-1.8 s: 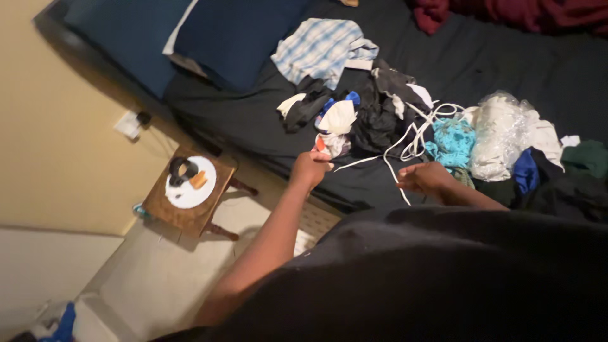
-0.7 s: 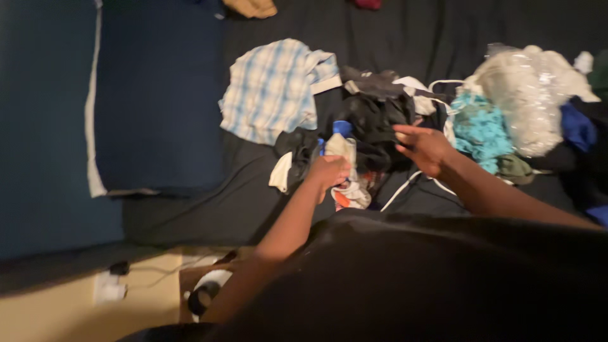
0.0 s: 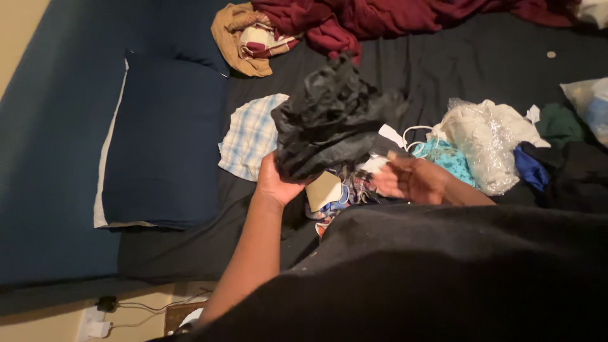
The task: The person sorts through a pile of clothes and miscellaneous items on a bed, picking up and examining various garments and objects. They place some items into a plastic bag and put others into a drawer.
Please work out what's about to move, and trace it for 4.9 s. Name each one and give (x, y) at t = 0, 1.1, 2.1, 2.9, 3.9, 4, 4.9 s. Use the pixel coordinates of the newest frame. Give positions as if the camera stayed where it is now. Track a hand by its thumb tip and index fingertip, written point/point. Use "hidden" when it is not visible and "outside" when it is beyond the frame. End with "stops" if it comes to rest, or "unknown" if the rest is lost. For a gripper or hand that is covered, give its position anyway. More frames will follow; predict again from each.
black fabric bag: (331, 119) (378, 150) (376, 154) (354, 163) (354, 149) stops
left hand: (284, 144)/(305, 136) (318, 185)/(314, 192) (284, 129)/(287, 130) (306, 121)/(298, 121) (273, 123)/(268, 121) (273, 125)/(268, 122) (275, 133)/(270, 135)
right hand: (387, 154)/(379, 166) (449, 155)/(447, 157) (460, 166)/(455, 171) (413, 181)/(416, 168) (444, 111)/(429, 103) (446, 111)/(430, 102) (438, 116)/(424, 111)

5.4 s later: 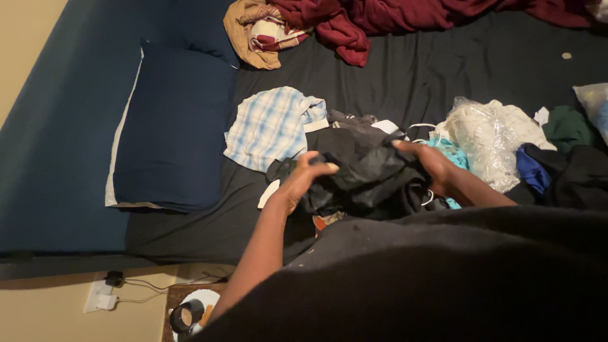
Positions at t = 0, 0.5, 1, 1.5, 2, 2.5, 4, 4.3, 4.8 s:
black fabric bag: (363, 173) (360, 180) (371, 189) (372, 192) (370, 197) (376, 193) (378, 198) (376, 194) (363, 175)
blue tube-shaped pack: hidden hidden hidden hidden hidden hidden (367, 142) (360, 134) (331, 116)
yellow blister pack: hidden hidden hidden hidden hidden hidden hidden (366, 151) (351, 130)
left hand: (329, 172)/(314, 157) (317, 172)/(324, 169) (318, 184)/(310, 179) (330, 165)/(328, 168) (326, 180)/(335, 187) (344, 183)/(336, 178) (339, 148)/(363, 159) (329, 139)/(361, 155) (306, 130)/(342, 135)
right hand: (398, 144)/(392, 159) (396, 172)/(393, 174) (385, 152)/(377, 162) (398, 161)/(394, 173) (382, 175)/(396, 182) (397, 159)/(388, 166) (384, 139)/(384, 134) (385, 134)/(379, 106) (380, 129)/(377, 131)

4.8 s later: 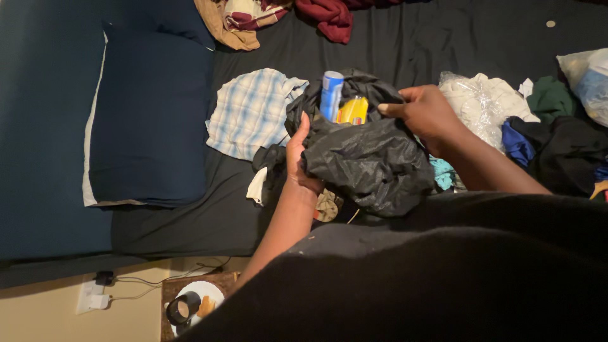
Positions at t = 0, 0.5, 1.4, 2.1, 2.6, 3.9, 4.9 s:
black fabric bag: (366, 160) (352, 153) (334, 150) (361, 158) (361, 154) (366, 153) (350, 164)
blue tube-shaped pack: (331, 96) (323, 89) (302, 84) (320, 88) (324, 84) (331, 89) (344, 100)
yellow blister pack: (352, 111) (348, 105) (339, 100) (375, 95) (391, 95) (400, 93) (357, 126)
left hand: (303, 112)/(342, 117) (292, 114)/(327, 110) (284, 112)/(315, 102) (296, 116)/(333, 109) (302, 111)/(340, 106) (308, 112)/(344, 111) (330, 110)/(345, 114)
right hand: (383, 109)/(379, 111) (371, 128)/(380, 68) (358, 121)/(370, 102) (396, 105)/(392, 107) (410, 108)/(392, 112) (392, 115)/(394, 120) (371, 138)/(364, 122)

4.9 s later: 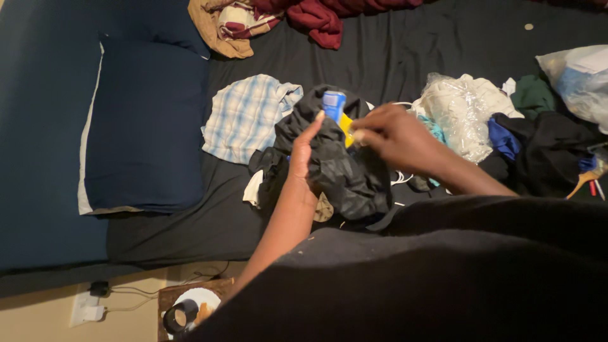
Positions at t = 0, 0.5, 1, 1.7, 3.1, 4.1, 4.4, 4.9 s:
black fabric bag: (342, 166) (392, 169) (412, 192) (448, 260) (568, 149) (576, 115) outside outside
blue tube-shaped pack: (333, 105) (360, 90) (375, 109) (407, 174) (530, 54) outside (589, 47) hidden
yellow blister pack: (347, 129) (390, 115) (410, 131) (446, 192) (571, 62) outside (538, 67) hidden
silver coin: hidden hidden hidden hidden outside (575, 24) stops
left hand: (320, 114)/(336, 118) (339, 106)/(362, 118) (356, 128)/(387, 138) (385, 198)/(415, 199) (500, 90)/(548, 78) (545, 50)/outside (561, 102)/(571, 99) outside/(603, 163)
right hand: (361, 139)/(354, 125) (471, 91)/(477, 80) (423, 137)/(417, 108) (486, 216)/(470, 195) outside (594, 80)/(569, 89) outside outside

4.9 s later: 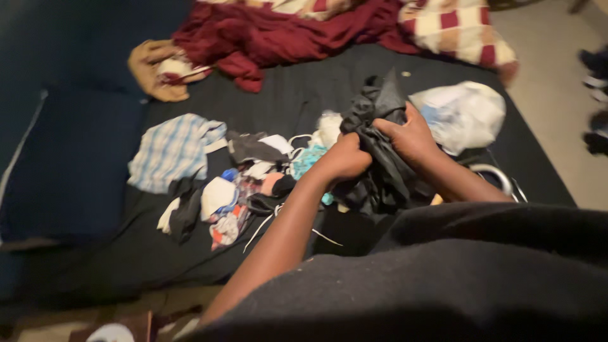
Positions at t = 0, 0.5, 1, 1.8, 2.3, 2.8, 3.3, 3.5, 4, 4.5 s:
black fabric bag: (380, 143) (518, 175) (542, 170) (565, 98) (504, 78) (491, 55) (464, 147) (463, 131) (451, 105) (437, 111)
white plastic bag: (461, 116) (461, 116) (461, 116) (485, 77) (478, 96) (453, 103) (521, 80) (511, 90) (477, 105) (445, 109)
left hand: (372, 156)/(375, 148) (410, 141)/(405, 142) (407, 163)/(406, 158) (436, 93)/(437, 81) (434, 89)/(436, 87) (431, 81)/(445, 71) (480, 88)/(496, 79) (470, 96)/(469, 78) (436, 84)/(437, 86) (388, 88)/(387, 85)
right hand: (378, 125)/(382, 108) (563, 162)/(565, 185) (584, 166)/(582, 178) (570, 102)/(559, 91) (525, 83)/(515, 77) (494, 79)/(503, 58) (457, 140)/(451, 136) (463, 116)/(461, 115) (441, 141)/(428, 132) (440, 139)/(441, 114)

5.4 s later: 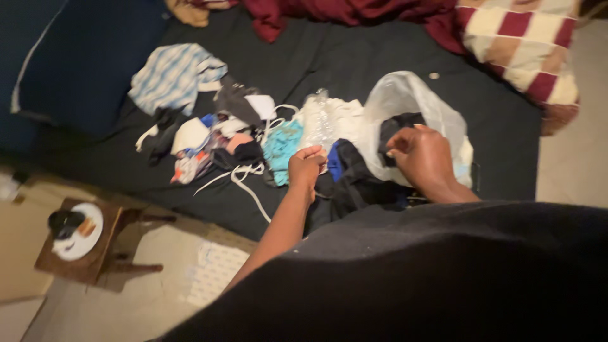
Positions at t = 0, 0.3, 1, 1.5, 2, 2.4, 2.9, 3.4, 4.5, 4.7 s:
crumpled white tissue: (230, 125) (230, 125) (230, 125) (230, 125) (177, 84) (128, 87) (121, 120) (105, 122) (137, 105) (132, 104)
cream face mask: (190, 136) (190, 136) (190, 136) (190, 136) (190, 136) (190, 136) (190, 136) (197, 116) (146, 90) (154, 88)
blue face mask: hidden hidden hidden hidden hidden hidden hidden hidden (142, 77) (160, 77)
left hand: (323, 158)/(321, 150) (276, 190)/(276, 182) (110, 180)/(130, 184) (121, 161)/(131, 160) (137, 111)/(155, 120) (113, 91)/(136, 88) (128, 114)/(133, 117) (104, 110)/(111, 116) (143, 91)/(151, 97) (134, 87)/(141, 96)
right hand: (392, 151)/(394, 145) (339, 172)/(337, 165) (214, 177)/(204, 154) (236, 145)/(227, 126) (192, 84)/(192, 88) (140, 104)/(142, 109) (123, 122)/(127, 121) (190, 126)/(197, 120) (143, 101)/(141, 86) (192, 127)/(206, 118)

